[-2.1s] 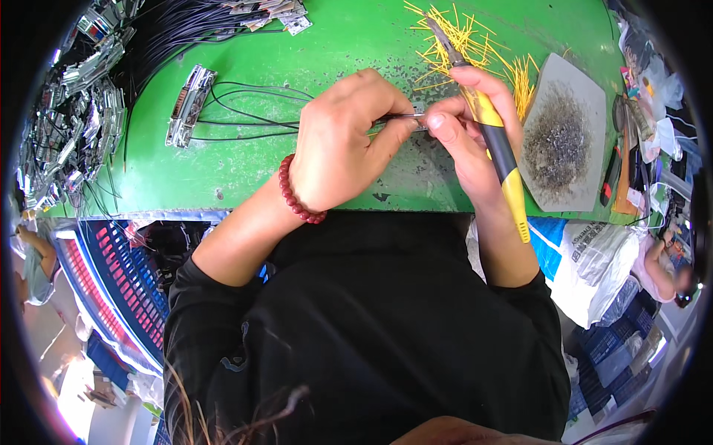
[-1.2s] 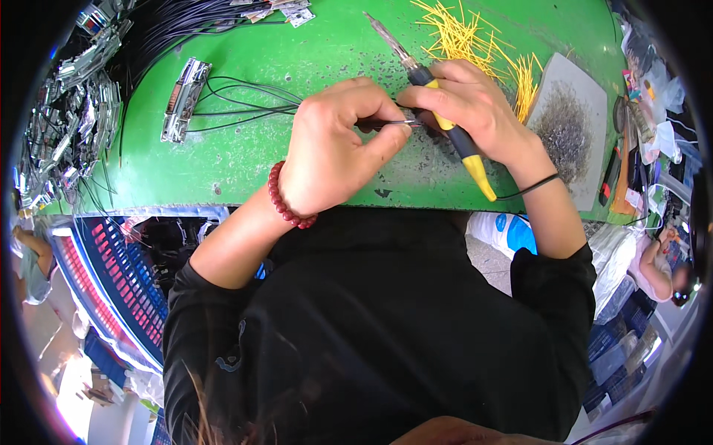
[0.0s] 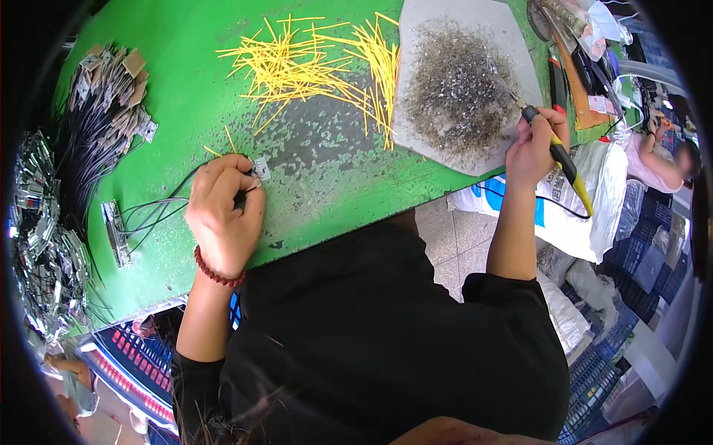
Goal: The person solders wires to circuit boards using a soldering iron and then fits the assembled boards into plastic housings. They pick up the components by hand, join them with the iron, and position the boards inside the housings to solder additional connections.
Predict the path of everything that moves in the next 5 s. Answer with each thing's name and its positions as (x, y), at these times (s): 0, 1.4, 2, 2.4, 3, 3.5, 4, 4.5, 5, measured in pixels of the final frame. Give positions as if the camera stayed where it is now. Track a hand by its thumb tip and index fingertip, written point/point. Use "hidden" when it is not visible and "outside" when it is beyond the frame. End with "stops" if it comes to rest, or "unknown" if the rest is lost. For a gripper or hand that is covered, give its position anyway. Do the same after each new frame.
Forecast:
yellow and black soldering iron: (549, 139) (380, 191) (382, 185) (382, 182) (371, 179) (365, 167) (309, 152) (322, 147) (304, 167)
left hand: (247, 185)/(247, 186) (260, 180)/(258, 175) (257, 177)/(254, 180) (256, 178)/(256, 172) (254, 176)/(256, 166) (255, 174)/(253, 175) (259, 172)/(257, 163) stops
right hand: (538, 114)/(539, 113) (344, 190)/(353, 169) (349, 183)/(356, 162) (349, 179)/(356, 160) (338, 179)/(346, 158) (343, 172)/(352, 128) (275, 161)/(257, 136) (285, 153)/(275, 125) (276, 155)/(251, 148)

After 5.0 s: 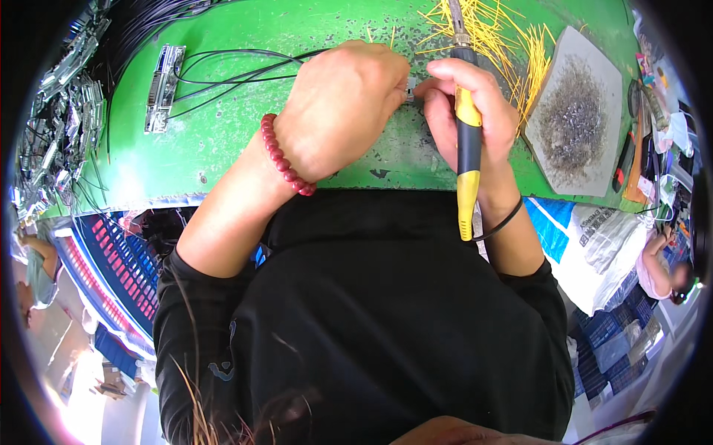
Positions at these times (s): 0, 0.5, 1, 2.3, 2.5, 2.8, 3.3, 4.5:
yellow and black soldering iron: (467, 111) (476, 110) (513, 148) (509, 158) (509, 158) (508, 156) (515, 154) (501, 141)
left hand: (394, 92)/(392, 81) (388, 88)/(384, 84) (378, 89)/(373, 84) (381, 89)/(376, 81) (380, 89)/(374, 83) (379, 89)/(376, 82) (387, 91)/(390, 85) (398, 89)/(391, 83)
right hand: (430, 85)/(431, 63) (436, 97)/(442, 68) (520, 148)/(489, 99) (484, 141)/(495, 127) (489, 142)/(497, 129) (486, 139)/(496, 126) (497, 139)/(507, 122) (460, 119)/(466, 92)

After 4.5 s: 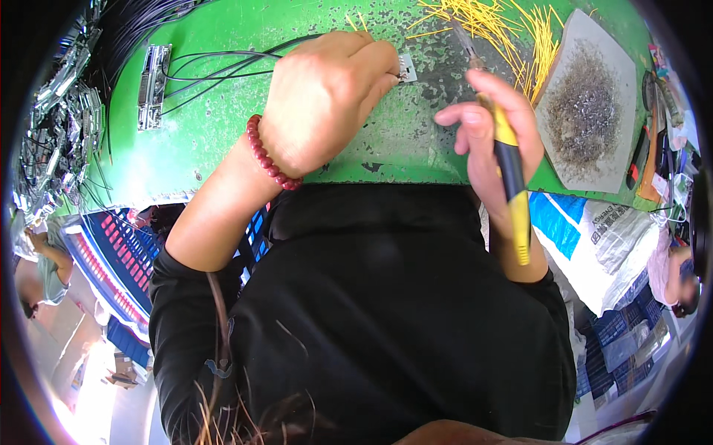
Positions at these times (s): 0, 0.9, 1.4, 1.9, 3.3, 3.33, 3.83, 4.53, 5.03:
yellow and black soldering iron: (502, 131) (460, 104) (459, 104) (457, 104) (516, 130) (518, 132) (516, 137) (524, 139) (521, 132)
left hand: (390, 78)/(382, 71) (382, 65)/(390, 60) (371, 76)/(372, 72) (384, 83)/(378, 80) (388, 67)/(386, 62) stops
right hand: (457, 108)/(463, 78) (424, 80)/(421, 57) (423, 81)/(421, 56) (419, 86)/(420, 58) (487, 117)/(492, 72) (491, 119)/(496, 79) (486, 118)/(495, 104) (506, 121)/(505, 103) (498, 118)/(502, 99)

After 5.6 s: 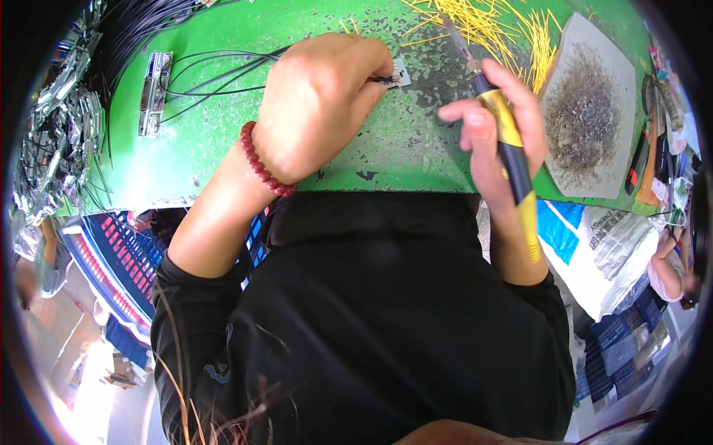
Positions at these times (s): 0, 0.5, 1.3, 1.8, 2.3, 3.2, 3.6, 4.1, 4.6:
yellow and black soldering iron: (505, 128) (450, 105) (443, 106) (442, 105) (446, 105) (456, 128) (472, 127) (522, 164) (508, 169)
circuit board assembly with black wires: (243, 69) (236, 79) (231, 79) (236, 79) stops
left hand: (375, 84)/(379, 72) (373, 96)/(376, 87) (362, 91)/(364, 82) (377, 95)/(376, 90) (389, 81)/(386, 71) (387, 102)/(382, 98) (382, 96)/(376, 93) stops
right hand: (461, 108)/(474, 69) (412, 98)/(402, 58) (406, 101)/(401, 59) (406, 103)/(400, 59) (407, 106)/(406, 59) (422, 116)/(419, 80) (427, 111)/(434, 80) (499, 150)/(495, 115) (478, 160)/(492, 139)

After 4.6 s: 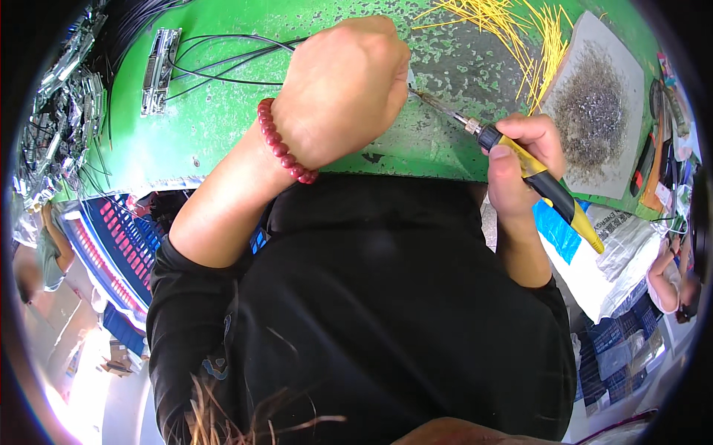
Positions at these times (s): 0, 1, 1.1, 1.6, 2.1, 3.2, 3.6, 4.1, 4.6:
right hand: (488, 147)/(503, 127) (503, 142)/(514, 124) (502, 143)/(513, 124) (497, 141)/(509, 123) (482, 144)/(499, 128) stops

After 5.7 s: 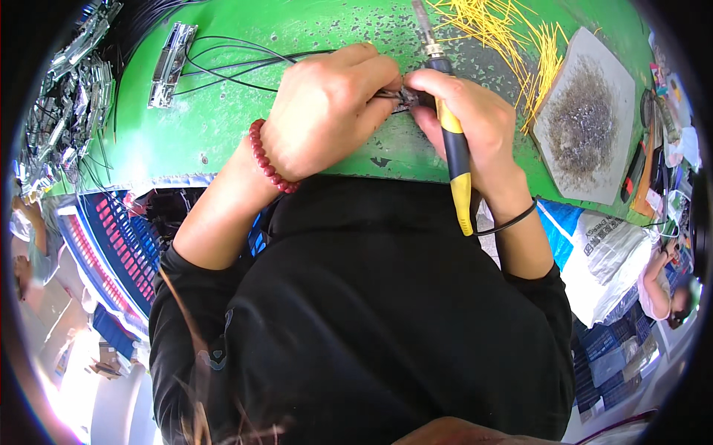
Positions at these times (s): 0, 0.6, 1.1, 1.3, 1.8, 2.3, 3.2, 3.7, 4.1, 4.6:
yellow and black soldering iron: (448, 113) (449, 112) (521, 153) (513, 159) (510, 163) (490, 134) (467, 105) (469, 114) (459, 112) (458, 113)
left hand: (382, 98)/(386, 86) (391, 105)/(389, 97) (391, 100)/(385, 94) (393, 102)/(385, 95) (390, 99)/(384, 93) (394, 101)/(385, 96) (389, 100)/(384, 89) (393, 85)/(389, 82) stops
right hand: (421, 106)/(407, 82) (420, 104)/(409, 74) (516, 145)/(500, 101) (489, 144)/(496, 124) (487, 147)/(495, 130) (446, 111)/(453, 80) (421, 98)/(435, 59) (429, 95)/(436, 66) (431, 102)/(427, 71) (428, 99)/(428, 72)

